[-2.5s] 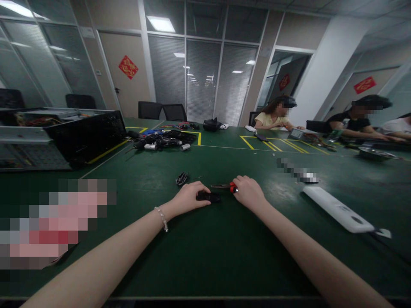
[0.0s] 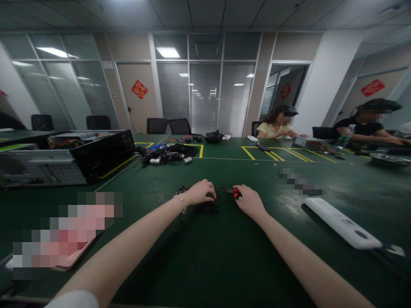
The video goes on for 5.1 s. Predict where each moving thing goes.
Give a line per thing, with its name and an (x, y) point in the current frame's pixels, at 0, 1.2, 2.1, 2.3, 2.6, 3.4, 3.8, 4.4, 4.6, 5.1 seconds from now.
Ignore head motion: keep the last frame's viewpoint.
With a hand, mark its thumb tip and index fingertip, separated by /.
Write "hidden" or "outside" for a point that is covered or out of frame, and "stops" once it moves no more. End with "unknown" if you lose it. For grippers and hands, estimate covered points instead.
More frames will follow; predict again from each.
red and black screwdriver: (236, 193) (235, 194) (235, 195) (232, 197) (230, 200) (226, 203) stops
left hand: (215, 200)/(216, 199) (196, 184)/(195, 185) (205, 215)/(206, 205) (205, 214)/(205, 204) (205, 214)/(204, 204) (207, 214)/(207, 203) stops
right hand: (238, 197)/(234, 188) (237, 198)/(234, 191) (236, 198)/(233, 193) (235, 201)/(230, 194) (232, 202)/(226, 196) (230, 204)/(223, 199) stops

